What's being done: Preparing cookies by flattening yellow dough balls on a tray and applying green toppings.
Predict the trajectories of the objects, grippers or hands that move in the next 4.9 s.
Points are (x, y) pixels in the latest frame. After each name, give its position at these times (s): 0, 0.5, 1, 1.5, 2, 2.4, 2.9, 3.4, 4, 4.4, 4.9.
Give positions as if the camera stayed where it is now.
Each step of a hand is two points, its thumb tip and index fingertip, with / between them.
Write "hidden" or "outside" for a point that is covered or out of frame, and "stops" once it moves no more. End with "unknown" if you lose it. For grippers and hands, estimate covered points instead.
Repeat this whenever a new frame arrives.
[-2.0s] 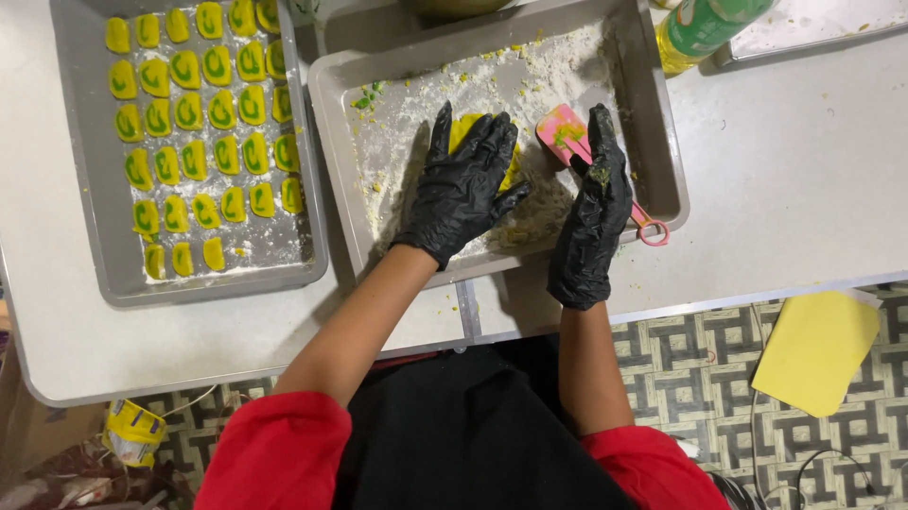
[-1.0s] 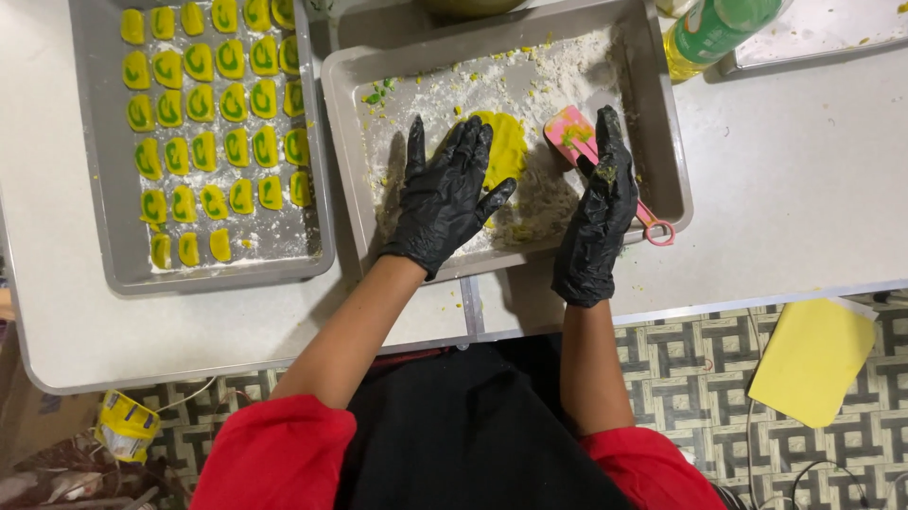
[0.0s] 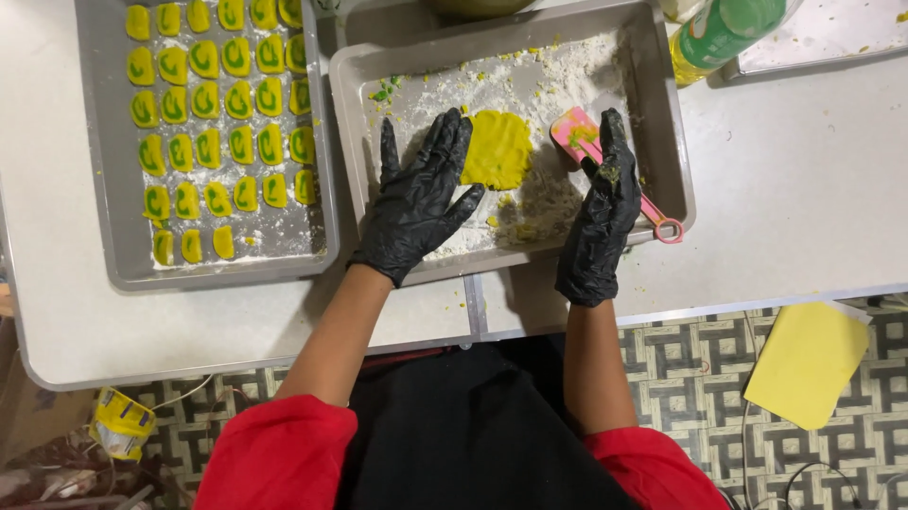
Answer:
pink spatula: (603, 166) (603, 166) (603, 166) (603, 166) (605, 165) (611, 138) (567, 160) (494, 164) (497, 156) (491, 146) (485, 146)
left hand: (482, 190)/(472, 127) (491, 210)/(489, 152) (496, 216)/(502, 166) (497, 223)/(516, 177) (505, 185)/(517, 136) (451, 127)/(451, 85) (461, 142)/(469, 98) (455, 140)/(458, 86) (467, 143)/(466, 96) (463, 144)/(458, 92) (467, 136)/(461, 88)
right hand: (584, 156)/(596, 126) (580, 157)/(591, 128) (574, 152)/(587, 123) (574, 149)/(589, 123) (598, 154)/(622, 131) (620, 174)/(623, 145) (555, 209)/(549, 177) (515, 199)/(484, 155) (514, 181)/(497, 141) (500, 179)/(486, 149) (480, 170)/(486, 139)

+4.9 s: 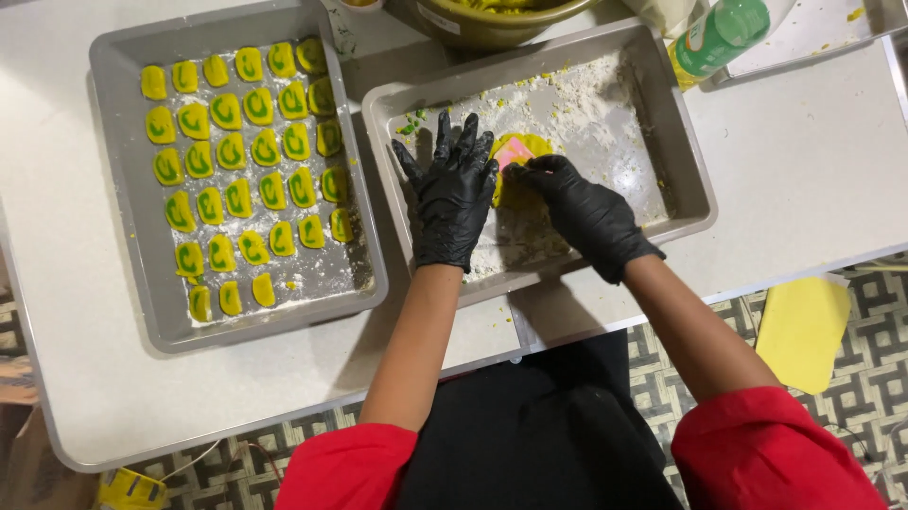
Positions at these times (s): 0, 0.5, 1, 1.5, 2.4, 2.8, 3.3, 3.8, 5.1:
pink spatula: (528, 167) (540, 161) (557, 155) (552, 162) (526, 175) (522, 193) (518, 184) (591, 164) (622, 163)
left hand: (495, 160)/(487, 116) (510, 172)/(488, 126) (505, 168)/(482, 125) (487, 165)/(475, 126) (467, 168)/(468, 128) (463, 170)/(467, 128) (464, 171)/(469, 128) (513, 184)/(487, 131) (528, 198)/(477, 115)
right hand: (527, 191)/(528, 161) (555, 198)/(528, 171) (558, 179)/(552, 155) (564, 194)/(543, 166) (519, 176)/(524, 168) (562, 227)/(507, 198) (548, 207)/(508, 183) (596, 198)/(592, 158) (619, 194)/(633, 149)

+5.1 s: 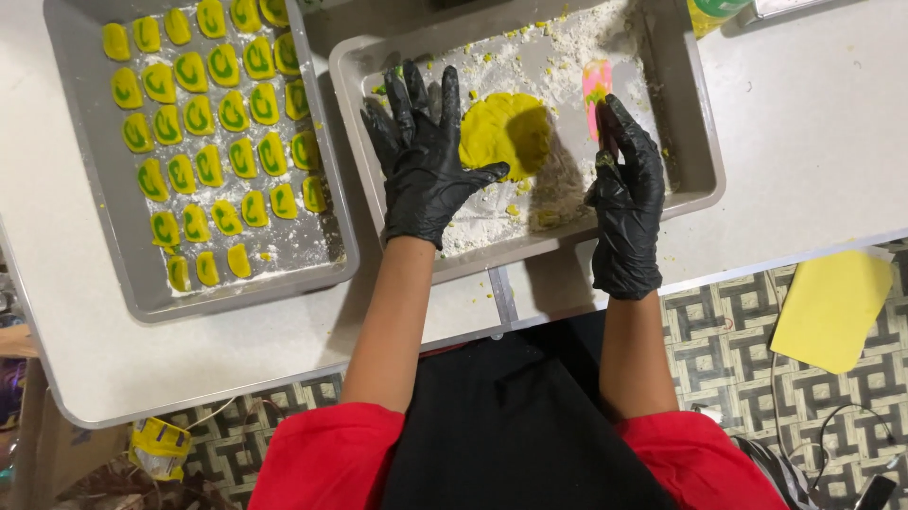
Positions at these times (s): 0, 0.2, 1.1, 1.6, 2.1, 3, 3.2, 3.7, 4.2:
left hand: (511, 166)/(449, 73) (518, 165)/(455, 71) (541, 200)/(535, 131) (543, 195)/(539, 126) (560, 201)/(549, 131) (554, 185)/(537, 118) (552, 184)/(537, 115) (551, 173)/(530, 104) (541, 176)/(515, 112)
right hand: (600, 163)/(615, 111) (599, 163)/(616, 111) (601, 145)/(620, 103) (602, 143)/(621, 101) (602, 147)/(624, 105) (600, 145)/(623, 103) (604, 144)/(628, 104) (599, 150)/(626, 105) (600, 150)/(625, 106)

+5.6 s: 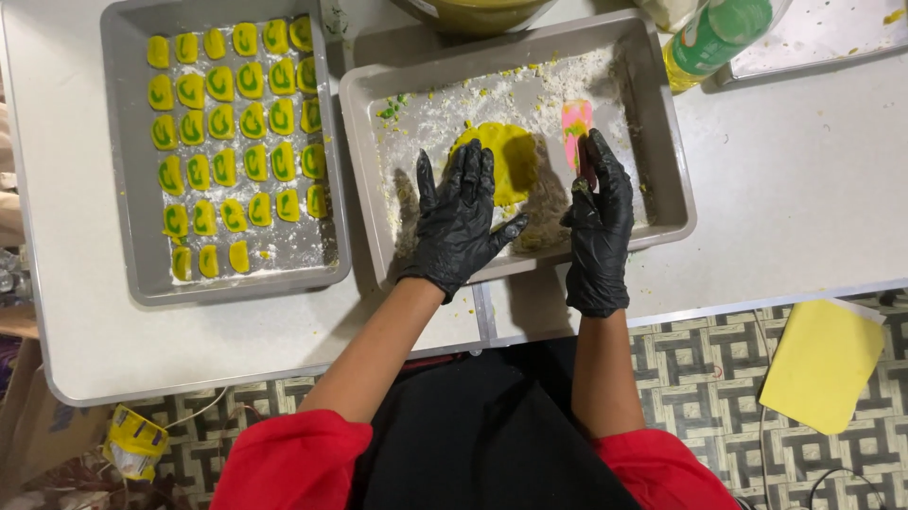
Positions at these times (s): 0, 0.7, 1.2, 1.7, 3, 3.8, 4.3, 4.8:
left hand: (525, 217)/(492, 149) (485, 221)/(462, 166) (465, 215)/(452, 156) (486, 230)/(481, 173) (491, 218)/(460, 153) (492, 234)/(469, 169) (502, 227)/(486, 162) (536, 230)/(516, 164)

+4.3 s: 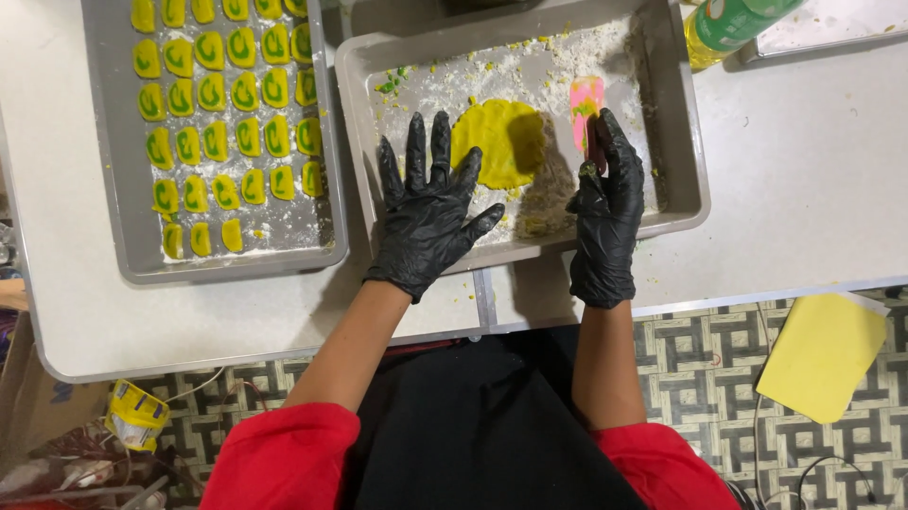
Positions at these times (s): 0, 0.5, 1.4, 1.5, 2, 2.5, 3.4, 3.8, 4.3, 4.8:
left hand: (502, 211)/(487, 141) (538, 215)/(519, 144) (556, 201)/(544, 131) (558, 200)/(543, 132) (559, 182)/(539, 115) (560, 175)/(537, 106) (541, 169)/(508, 101) (536, 169)/(501, 101) (534, 186)/(505, 112) (523, 185)/(490, 119)

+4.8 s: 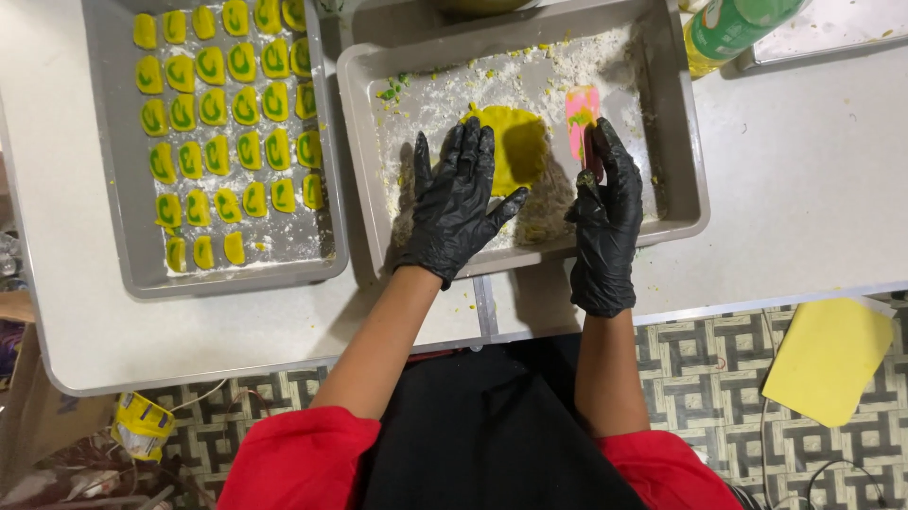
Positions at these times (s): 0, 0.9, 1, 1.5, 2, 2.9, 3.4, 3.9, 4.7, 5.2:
pink spatula: (590, 149) (588, 153) (587, 151) (587, 154) (589, 149) (588, 150) (586, 150) (565, 107) (574, 126) (543, 167)
left hand: (523, 194)/(490, 129) (531, 207)/(508, 136) (537, 212)/(519, 146) (543, 214)/(527, 147) (557, 213)/(543, 148) (560, 210)/(547, 141) (522, 172)/(505, 111) (516, 174)/(516, 128) stops
right hand: (582, 165)/(601, 130) (581, 162)/(603, 126) (582, 161)/(604, 125) (584, 163)/(606, 129) (583, 163)/(609, 128) (579, 166)/(608, 129) (576, 170)/(602, 132) (564, 128)/(563, 87) (566, 135)/(557, 107) (548, 192)/(550, 158)

